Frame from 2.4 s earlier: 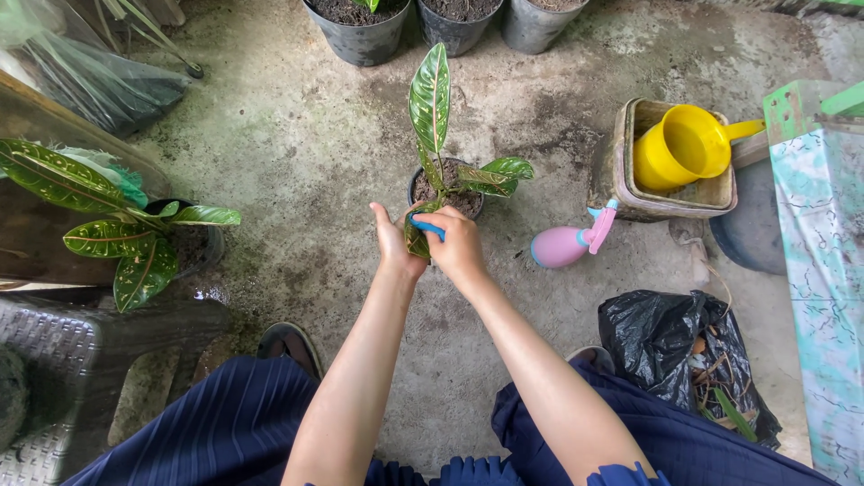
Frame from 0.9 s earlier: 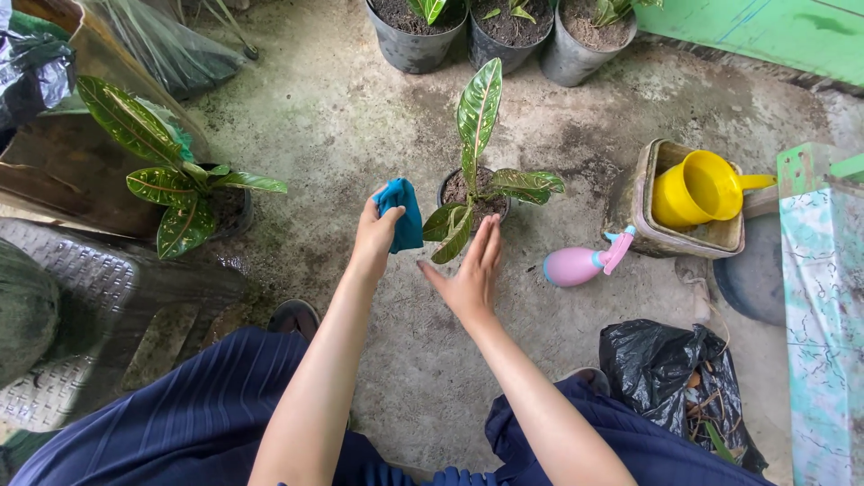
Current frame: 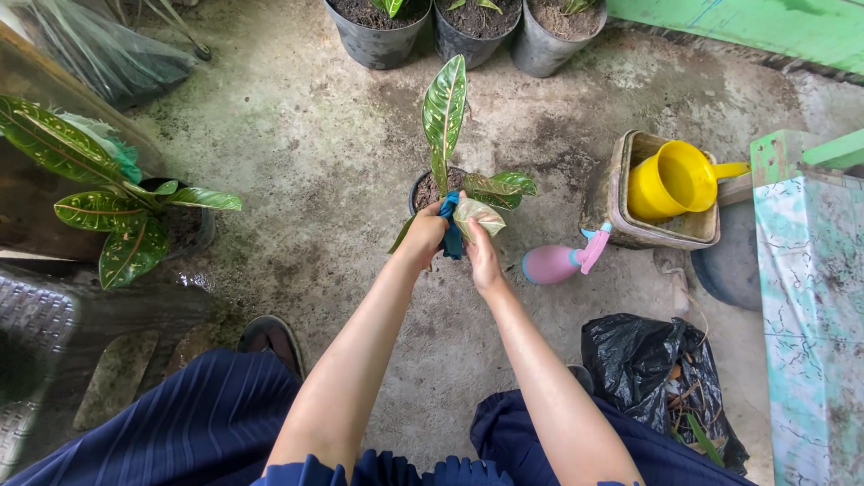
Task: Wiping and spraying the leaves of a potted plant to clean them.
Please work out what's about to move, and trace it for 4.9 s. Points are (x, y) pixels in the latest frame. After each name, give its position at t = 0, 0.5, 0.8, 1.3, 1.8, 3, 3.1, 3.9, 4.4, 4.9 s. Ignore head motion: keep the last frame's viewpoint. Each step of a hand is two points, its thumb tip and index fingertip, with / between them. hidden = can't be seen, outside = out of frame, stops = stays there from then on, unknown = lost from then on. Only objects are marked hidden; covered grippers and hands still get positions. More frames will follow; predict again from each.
blue cloth: (451, 224) (450, 228) (448, 220) (453, 221) (452, 220) (465, 196) (465, 198) (473, 208) (450, 203) (438, 206)
left hand: (447, 225)/(453, 199) (447, 229)/(455, 209) (446, 225)/(451, 206) (445, 230)/(453, 199) (445, 234)/(456, 204) (448, 235)/(447, 187) (446, 237)/(447, 191) (457, 247)/(462, 194) (449, 241)/(446, 200) (428, 236)/(429, 195)
right hand: (476, 222)/(462, 207) (465, 212)/(461, 190) (461, 215)/(447, 209) (487, 208)/(444, 197) (468, 216)/(446, 211) (499, 197)/(446, 193) (501, 198)/(446, 192) (515, 192)/(458, 188) (515, 198)/(462, 191) (517, 210)/(478, 195)

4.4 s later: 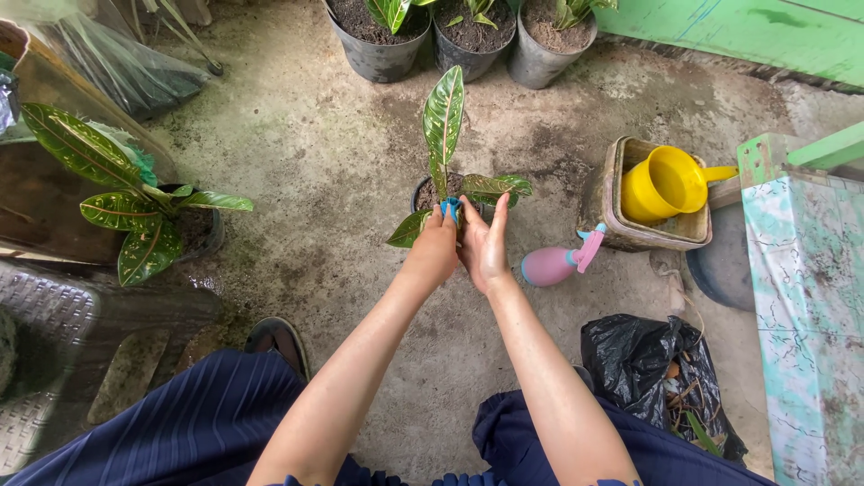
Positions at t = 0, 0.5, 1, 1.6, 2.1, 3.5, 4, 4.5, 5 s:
blue cloth: (450, 208) (438, 210) (411, 235) (399, 227) (436, 201) (583, 298) hidden hidden hidden
pink spray bottle: (556, 263) (556, 263) (556, 263) (556, 263) (556, 263) (568, 260) (568, 254) (578, 270) (508, 268)
left hand: (449, 244)/(446, 205) (428, 239)/(430, 200) (421, 212)/(420, 214) (408, 231)/(389, 212) (435, 187)/(426, 173) (548, 260)/(548, 254) (543, 259)/(548, 242) (565, 252)/(564, 228) (419, 202)/(413, 206)
right hand: (511, 199)/(461, 195) (514, 211)/(476, 199) (432, 256)/(439, 224) (419, 264)/(418, 235) (469, 225)/(465, 212) (571, 284)/(599, 258) (566, 247)/(588, 226) (584, 247)/(598, 219) (510, 241)/(513, 209)

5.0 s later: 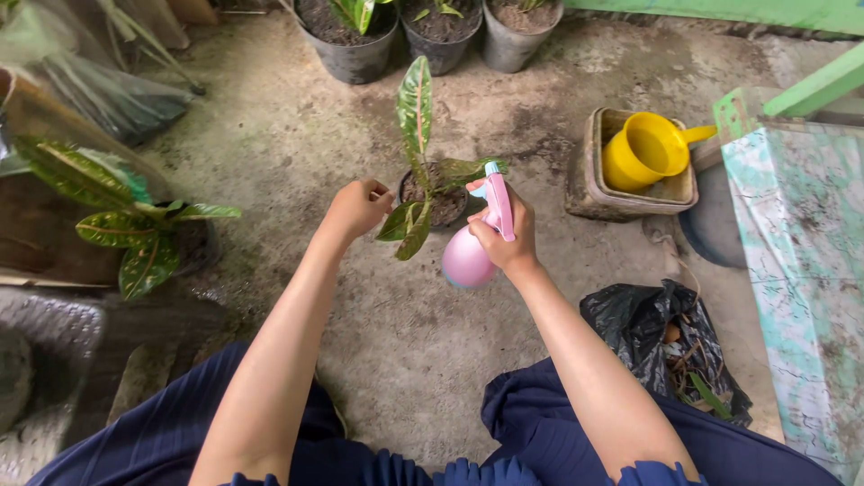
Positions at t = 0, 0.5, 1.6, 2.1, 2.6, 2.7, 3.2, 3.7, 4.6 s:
pink spray bottle: (475, 246) (457, 275) (452, 309) (451, 314) (452, 317) (452, 317) (456, 313) (457, 309) (451, 320)
left hand: (390, 194)/(387, 199) (408, 282)/(402, 247) (388, 239)/(392, 175) (389, 235)/(394, 174) (386, 233)/(392, 174) stops
right hand: (476, 220)/(475, 188) (457, 249)/(452, 222) (419, 269)/(422, 264) (418, 278)/(424, 270) (420, 281)/(425, 277) (421, 280)/(424, 275) (428, 274)/(432, 274) (436, 268)/(440, 266) (422, 282)/(424, 278)

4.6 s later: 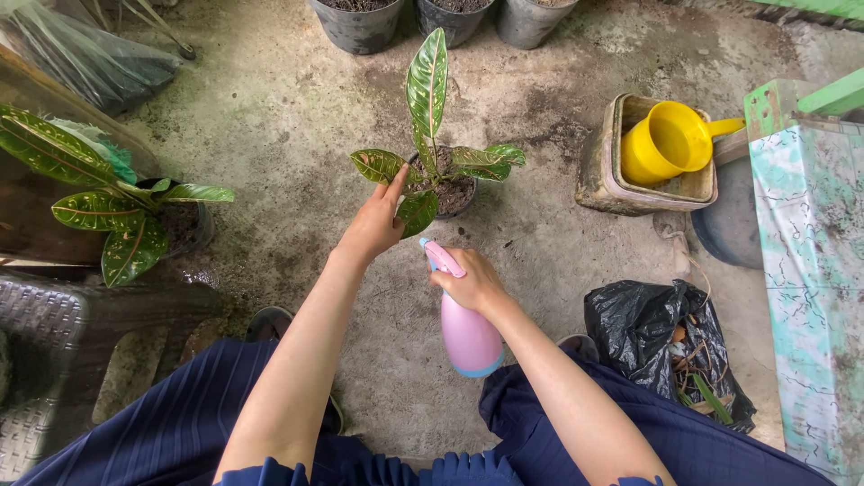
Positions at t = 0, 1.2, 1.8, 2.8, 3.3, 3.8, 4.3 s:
blue cloth: hidden hidden (520, 301) (445, 222) (465, 220) (439, 198) (426, 197)
pink spray bottle: (467, 323) (480, 254) (494, 246) (493, 234) stops
left hand: (392, 225)/(404, 162) (391, 228)/(400, 167) (393, 219)/(404, 168) (416, 222)/(407, 197) (402, 211)/(431, 187) (400, 178)/(412, 166) (385, 174)/(403, 161)
right hand: (435, 278)/(437, 273) (473, 237)/(491, 240) (490, 266)/(529, 223) (448, 229)/(449, 212) (473, 209)/(470, 192) (436, 207)/(448, 191) (421, 208)/(426, 188)

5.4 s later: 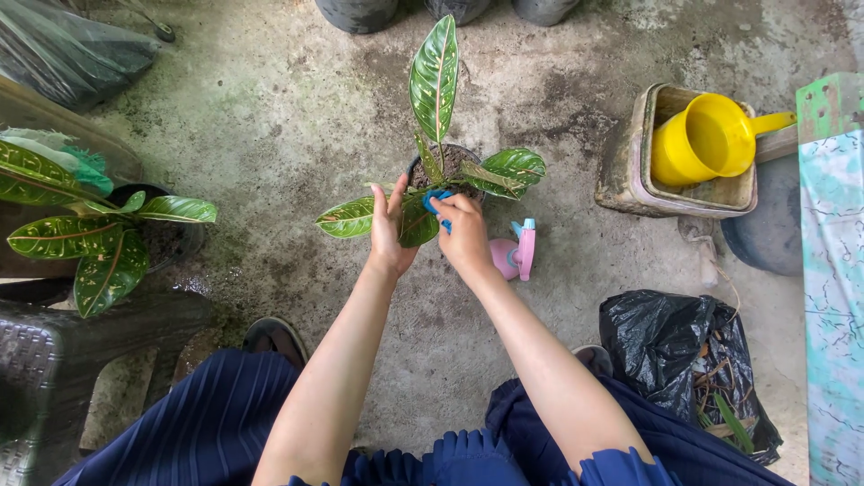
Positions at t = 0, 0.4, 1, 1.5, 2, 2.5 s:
blue cloth: (436, 203) (425, 208) (401, 226) (415, 215) (417, 223) (425, 220)
left hand: (370, 186)/(407, 173) (369, 185)/(409, 173) (353, 194)/(407, 174) stops
right hand: (443, 221)/(430, 200) (432, 230)/(418, 206) (407, 246)/(392, 229) (424, 235)/(406, 216) (438, 246)/(414, 237) (439, 243)/(418, 228)

